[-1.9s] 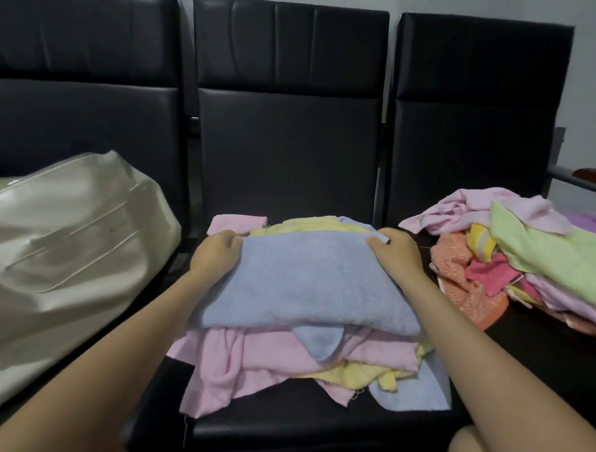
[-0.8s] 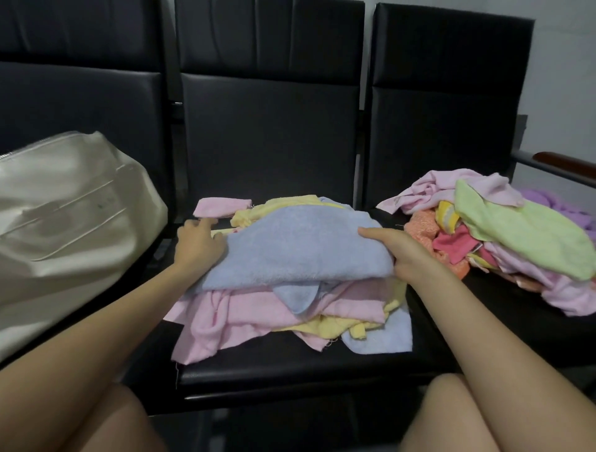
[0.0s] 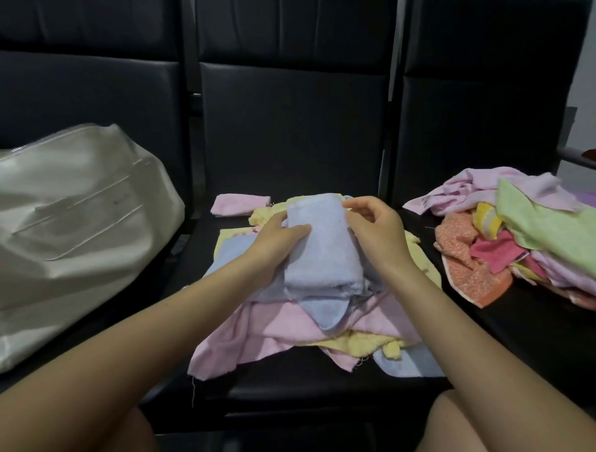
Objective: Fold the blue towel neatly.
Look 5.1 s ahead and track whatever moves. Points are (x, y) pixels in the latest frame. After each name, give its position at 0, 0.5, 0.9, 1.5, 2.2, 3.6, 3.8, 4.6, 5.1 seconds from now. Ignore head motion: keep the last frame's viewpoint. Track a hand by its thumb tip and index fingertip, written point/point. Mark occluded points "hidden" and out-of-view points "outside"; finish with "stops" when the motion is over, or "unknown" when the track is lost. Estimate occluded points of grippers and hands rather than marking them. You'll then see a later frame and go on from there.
larger light blue towel: (321, 247) (298, 246) (307, 248) (299, 240) (268, 263) (281, 204) (282, 203) (241, 166) (250, 192)
left hand: (306, 226)/(309, 219) (279, 232)/(279, 211) (285, 229)/(270, 206) (275, 207)/(309, 225) (247, 251)/(236, 271) unknown
right hand: (350, 213)/(342, 204) (303, 234)/(324, 233) (324, 219)/(328, 229) (317, 198)/(304, 203) (265, 254)/(289, 257) (328, 200)/(303, 218) (307, 213)/(294, 228) (263, 163)/(270, 167) (287, 162)/(289, 161)

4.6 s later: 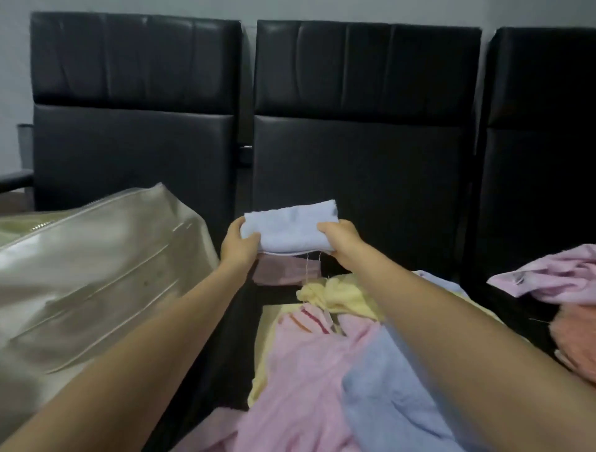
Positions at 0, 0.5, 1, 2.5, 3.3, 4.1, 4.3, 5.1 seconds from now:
larger light blue towel: (291, 228) (300, 262) (290, 272) stops
smaller light blue towel: (396, 393) (396, 393) (395, 375) (411, 385) (400, 384) (394, 366) (389, 363) (390, 324)
left hand: (254, 233)/(244, 217) (275, 253)/(268, 244) (405, 354)/(388, 372) (352, 299)/(337, 306) (395, 376)/(400, 368) outside outside (409, 405)/(392, 442)
right hand: (318, 227)/(324, 230) (352, 233)/(352, 229) (464, 389)/(464, 378) (505, 303)/(497, 306) (509, 333)/(501, 324) outside outside (413, 419)/(417, 418)

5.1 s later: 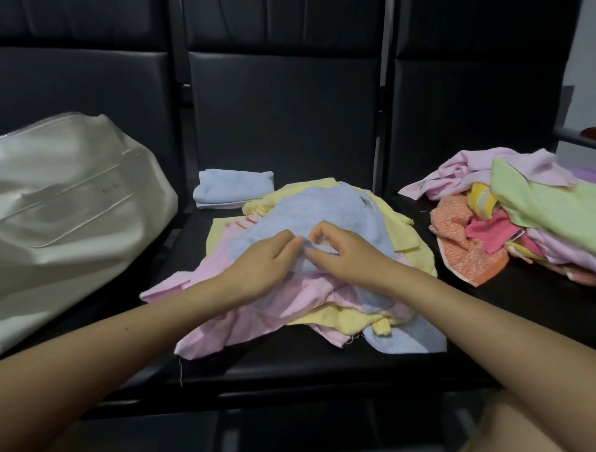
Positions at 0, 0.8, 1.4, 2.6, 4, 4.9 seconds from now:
smaller light blue towel: (317, 222) (323, 244) (331, 271) (346, 250) (305, 240) (253, 249)
left hand: (301, 236)/(291, 259) (259, 231)/(255, 253) (263, 233)/(260, 255) (345, 249)/(346, 221) (283, 222)/(278, 208) (242, 233)/(242, 247)
right hand: (304, 246)/(309, 247) (397, 239)/(398, 253) (400, 227)/(392, 237) (386, 245)/(386, 245) (316, 209)/(323, 220) (248, 243)/(258, 254)

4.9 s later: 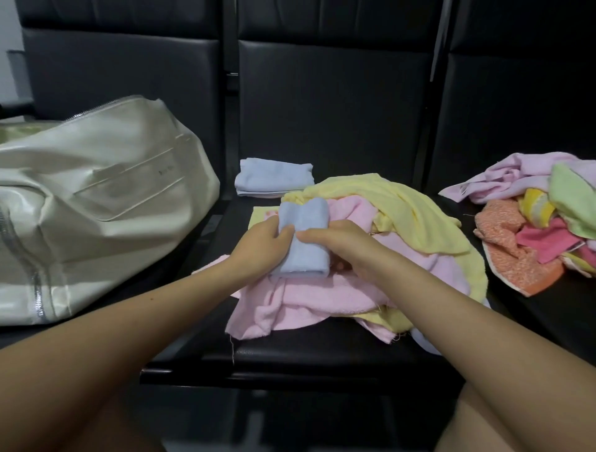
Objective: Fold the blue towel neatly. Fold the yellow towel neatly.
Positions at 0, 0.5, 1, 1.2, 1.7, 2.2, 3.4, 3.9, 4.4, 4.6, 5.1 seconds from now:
smaller light blue towel: (304, 239) (332, 196) (332, 191) (333, 186) (290, 142) (277, 164) (281, 161) stops
yellow towel: (391, 203) (391, 203) (391, 203) (391, 203) (391, 203) (391, 203) (409, 153) (475, 182) (438, 191) (444, 180) outside
left hand: (289, 222)/(287, 236) (338, 203)/(350, 218) (312, 165)/(334, 176) (321, 163)/(331, 176) (261, 151)/(258, 145) (265, 170)/(257, 157) (324, 188)/(318, 193) (339, 174)/(335, 181) (343, 187)/(342, 198) (329, 169)/(331, 187) outside
right hand: (297, 232)/(305, 244) (342, 177)/(328, 188) (339, 202)/(323, 209) (334, 209)/(323, 211) (317, 146)/(313, 146) (322, 144)/(321, 147) (385, 144)/(379, 153) (465, 164)/(447, 177) (369, 230)/(393, 204) (397, 203)/(397, 205) outside

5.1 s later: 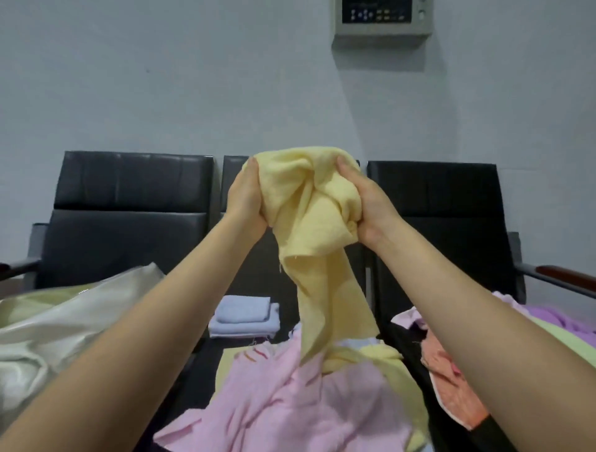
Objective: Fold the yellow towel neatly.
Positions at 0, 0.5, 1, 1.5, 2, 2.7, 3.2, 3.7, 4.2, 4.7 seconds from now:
yellow towel: (312, 224) (292, 393) (292, 415) (286, 408) (294, 425) (299, 421) (304, 406) (310, 395) (304, 400) (295, 406)
left hand: (260, 156)/(273, 166) (239, 281)/(246, 286) (248, 382)/(237, 394) (247, 349)/(251, 353) (266, 368)/(269, 368) (266, 337)/(270, 342) (256, 324)/(255, 323) (264, 299)/(258, 300) (243, 340)/(248, 347) (231, 379)/(231, 388)
right hand: (335, 161)/(319, 174) (348, 325)/(338, 325) (345, 360)/(354, 375) (333, 325)/(333, 335) (334, 350)/(329, 376) (353, 343)/(358, 355) (364, 327)/(366, 333) (371, 308)/(367, 306) (375, 330)/(373, 328) (374, 374)/(374, 371)

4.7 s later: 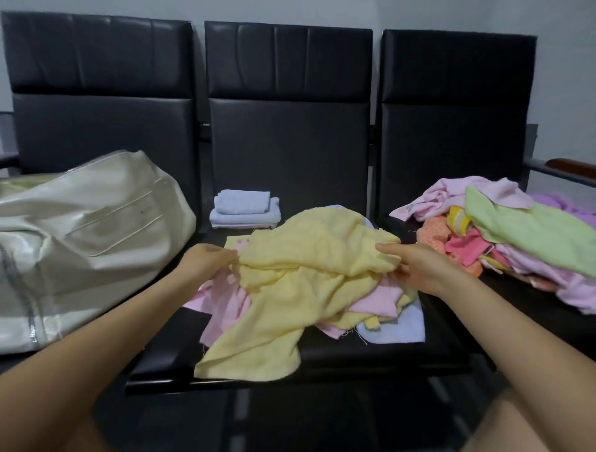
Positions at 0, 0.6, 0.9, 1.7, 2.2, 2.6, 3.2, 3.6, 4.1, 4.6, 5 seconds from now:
yellow towel: (298, 275) (301, 276) (298, 268) (301, 279) (334, 279) (337, 291) (341, 286) (332, 272) (322, 275) (330, 272) (324, 267)
left hand: (237, 254)/(237, 261) (241, 229)/(248, 218) (236, 218)/(235, 206) (263, 256)/(249, 266) (231, 202)/(239, 205) (265, 222)/(265, 238) (275, 222)/(281, 229) (284, 247)/(281, 245) (260, 233)/(258, 242) (313, 278)/(303, 276) (298, 313)/(292, 307)
right hand: (373, 248)/(373, 248) (373, 231)/(362, 212) (378, 214)/(383, 201) (323, 288)/(332, 286) (398, 214)/(399, 213) (383, 233)/(379, 237) (396, 242)/(392, 243) (393, 225)/(391, 226) (381, 234)/(384, 238) (380, 247)/(391, 233) (336, 317)/(336, 306)

